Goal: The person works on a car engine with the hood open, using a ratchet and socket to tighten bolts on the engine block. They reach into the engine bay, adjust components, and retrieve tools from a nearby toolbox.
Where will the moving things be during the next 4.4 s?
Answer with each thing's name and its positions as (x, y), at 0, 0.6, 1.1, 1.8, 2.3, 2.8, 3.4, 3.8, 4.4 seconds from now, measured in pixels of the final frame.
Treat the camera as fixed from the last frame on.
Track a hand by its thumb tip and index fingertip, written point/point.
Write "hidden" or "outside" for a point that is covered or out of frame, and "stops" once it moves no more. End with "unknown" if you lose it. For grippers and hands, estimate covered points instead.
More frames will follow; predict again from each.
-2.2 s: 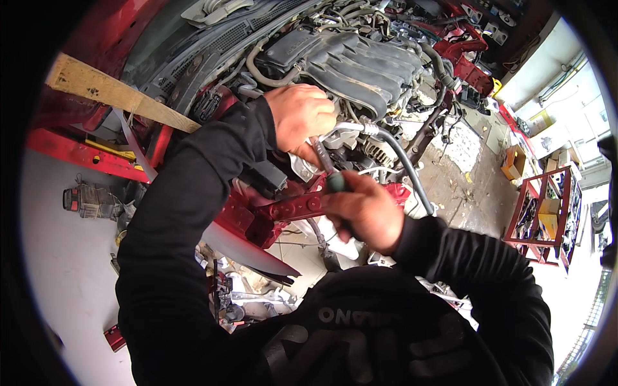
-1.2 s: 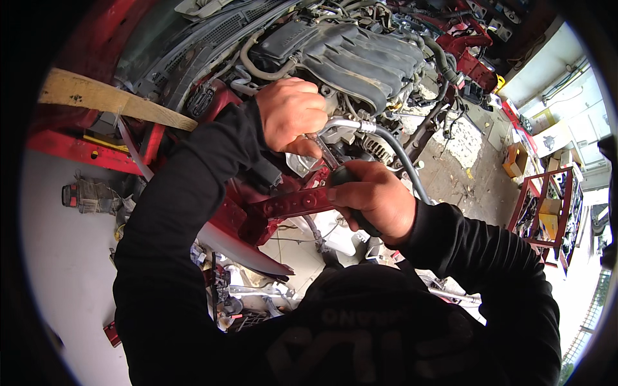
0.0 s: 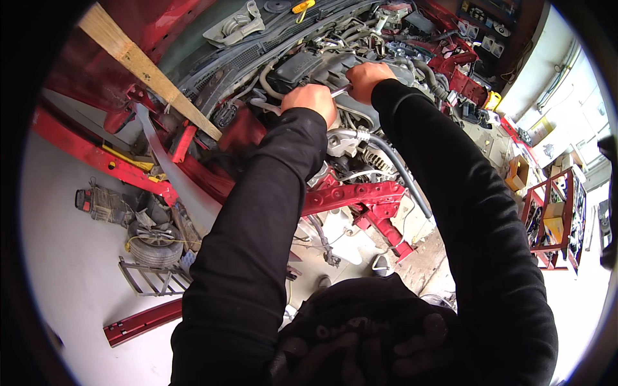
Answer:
green-handled ratchet with extension and socket: (343, 91) (356, 92) (334, 97) (318, 92) (342, 83) (377, 46) (342, 119) (335, 122) (307, 125)
left hand: (324, 99)/(321, 101) (339, 100)/(327, 96) (321, 81)/(316, 79) (275, 110)/(272, 115) (274, 107)/(272, 113) (303, 125)/(296, 132) (321, 123)/(312, 128) (313, 124)/(309, 127) (303, 126)/(302, 136)
right hand: (352, 89)/(357, 84) (364, 94)/(372, 89) (324, 126)/(323, 101) (302, 106)/(326, 87) (324, 85)/(353, 75) (369, 32)/(389, 33) (321, 130)/(351, 111) (294, 156)/(301, 128) (274, 144)/(297, 144)

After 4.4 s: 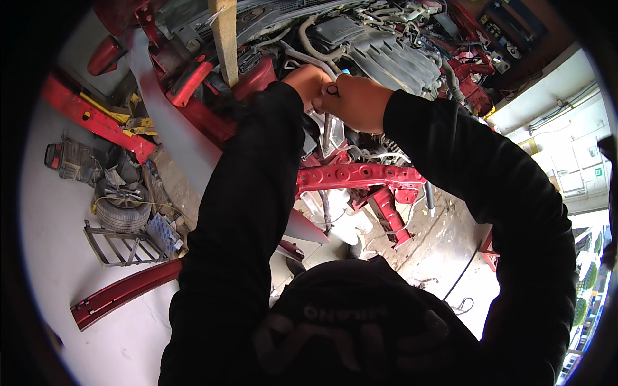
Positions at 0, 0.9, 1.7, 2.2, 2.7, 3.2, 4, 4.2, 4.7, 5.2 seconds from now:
green-handled ratchet with extension and socket: (348, 93) (384, 92) (382, 87) (360, 131) (360, 106) (368, 91) (346, 139) (364, 90) (353, 107) (362, 111)
left hand: (337, 92)/(332, 102) (330, 81)/(335, 82) (332, 83)/(338, 82) (333, 79)/(337, 79) (334, 81)/(336, 82) (333, 81)/(335, 82) (342, 82)/(342, 85) (337, 82)/(341, 84) (334, 78)/(338, 82) (335, 80)/(335, 83)
right hand: (313, 104)/(334, 110) (396, 99)/(408, 92) (388, 118)/(392, 100) (369, 155)/(371, 144) (362, 145)/(375, 134) (368, 118)/(380, 102) (360, 172)/(366, 154) (362, 123)/(370, 111) (358, 134)/(365, 127) (369, 136)/(380, 130)

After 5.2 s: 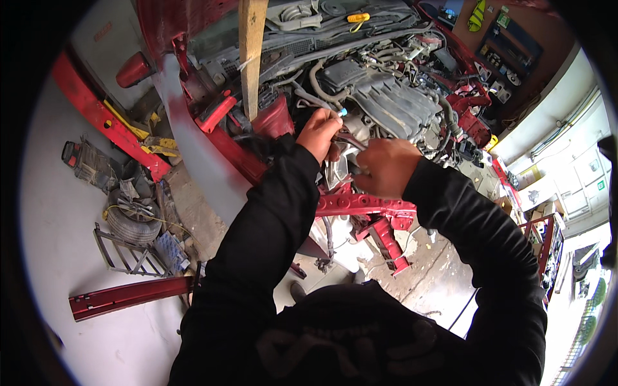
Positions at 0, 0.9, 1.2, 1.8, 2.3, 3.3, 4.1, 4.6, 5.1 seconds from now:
green-handled ratchet with extension and socket: (361, 147) (355, 144) (354, 150) (362, 133) (359, 153) (364, 126) (383, 137) (378, 170) (386, 149)
left hand: (339, 120)/(339, 122) (339, 118)/(338, 122) (339, 118)/(340, 121) (342, 119)/(343, 124) (341, 118)/(344, 122) (335, 116)/(335, 123) (337, 118)/(335, 125) (365, 143)/(354, 141) (369, 137)/(356, 136)
right hand: (366, 168)/(376, 163) (352, 174)/(360, 164) (352, 186)/(364, 172) (366, 168)/(374, 157) (370, 185)/(369, 177) (359, 154)/(376, 141) (395, 149)/(399, 144) (384, 190)/(385, 192) (395, 170)/(396, 160)

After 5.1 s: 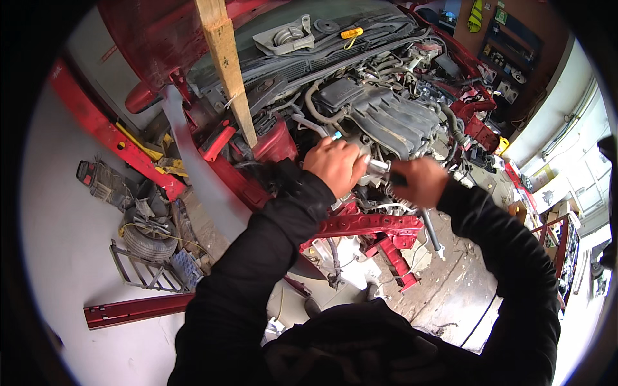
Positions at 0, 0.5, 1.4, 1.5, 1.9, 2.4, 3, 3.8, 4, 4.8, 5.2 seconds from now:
green-handled ratchet with extension and socket: (382, 169) (369, 132) (383, 148) (383, 155) (391, 163) (370, 154) (380, 170) (393, 221) (397, 226) (406, 225) (405, 224)
left hand: (364, 158)/(352, 157) (349, 141)/(343, 144) (366, 157)/(350, 146) (367, 163)/(351, 151) (346, 137)/(344, 142) (301, 168)/(305, 162) (291, 169)/(286, 158) (302, 175)/(304, 171) (291, 169)/(293, 164) (270, 165)/(272, 159) (265, 163)/(268, 155)
right hand: (394, 189)/(394, 179) (378, 134)/(381, 126) (400, 155)/(403, 149) (401, 161)/(404, 156) (341, 177)/(354, 155) (319, 174)/(337, 154) (334, 187)/(352, 171) (353, 237)/(365, 219) (361, 235)/(371, 217) (368, 229)/(383, 215) (367, 231)/(381, 214)

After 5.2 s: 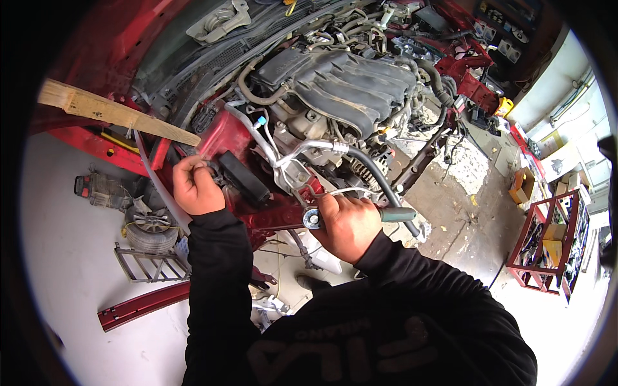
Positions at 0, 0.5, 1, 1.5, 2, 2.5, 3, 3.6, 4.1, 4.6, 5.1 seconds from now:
green-handled ratchet with extension and socket: (359, 215) (359, 213) (360, 209) (289, 137) (253, 95) (266, 100) (248, 92) (244, 94) (238, 103) (240, 109) (260, 141)
left hand: (198, 165)/(199, 158) (157, 183)/(176, 164) (232, 154)/(231, 159) (238, 171)/(241, 155) (226, 159)/(232, 153) (221, 162)/(232, 152) (220, 160)/(229, 153) (221, 160)/(230, 155) (224, 160)/(234, 152) (229, 102)/(244, 105) (233, 99)/(243, 101)
right hand: (312, 225)/(327, 206) (321, 221)/(328, 202) (321, 218)/(331, 200) (270, 157)/(296, 130) (220, 114)/(237, 91) (230, 117)/(246, 106) (233, 118)/(232, 99) (231, 113)/(236, 94) (237, 117)/(241, 105) (243, 117)/(253, 102) (273, 188)/(260, 159)

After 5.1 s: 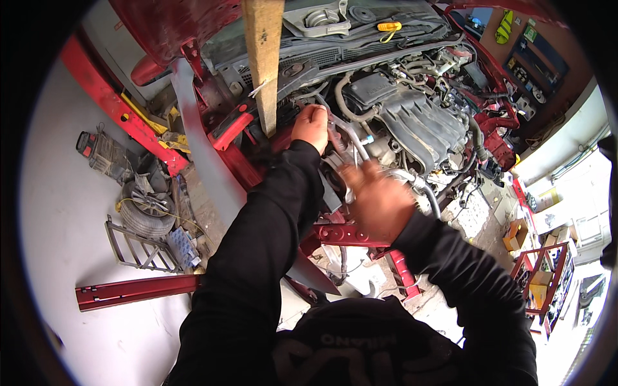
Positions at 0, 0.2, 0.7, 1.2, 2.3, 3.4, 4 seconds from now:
green-handled ratchet with extension and socket: (345, 154) (341, 165) (360, 143) (328, 175) (338, 162) (360, 158) (333, 159)
left hand: (319, 103)/(327, 108) (320, 108)/(324, 114) (318, 106)/(322, 112) (321, 104)/(326, 111) (312, 104)/(317, 109) (326, 112)/(320, 116) (312, 99)/(314, 106)
right hand: (354, 204)/(350, 173) (344, 218)/(346, 196) (363, 192)/(370, 168) (324, 236)/(332, 212) (345, 220)/(346, 199) (351, 205)/(361, 182) (341, 217)/(341, 194)

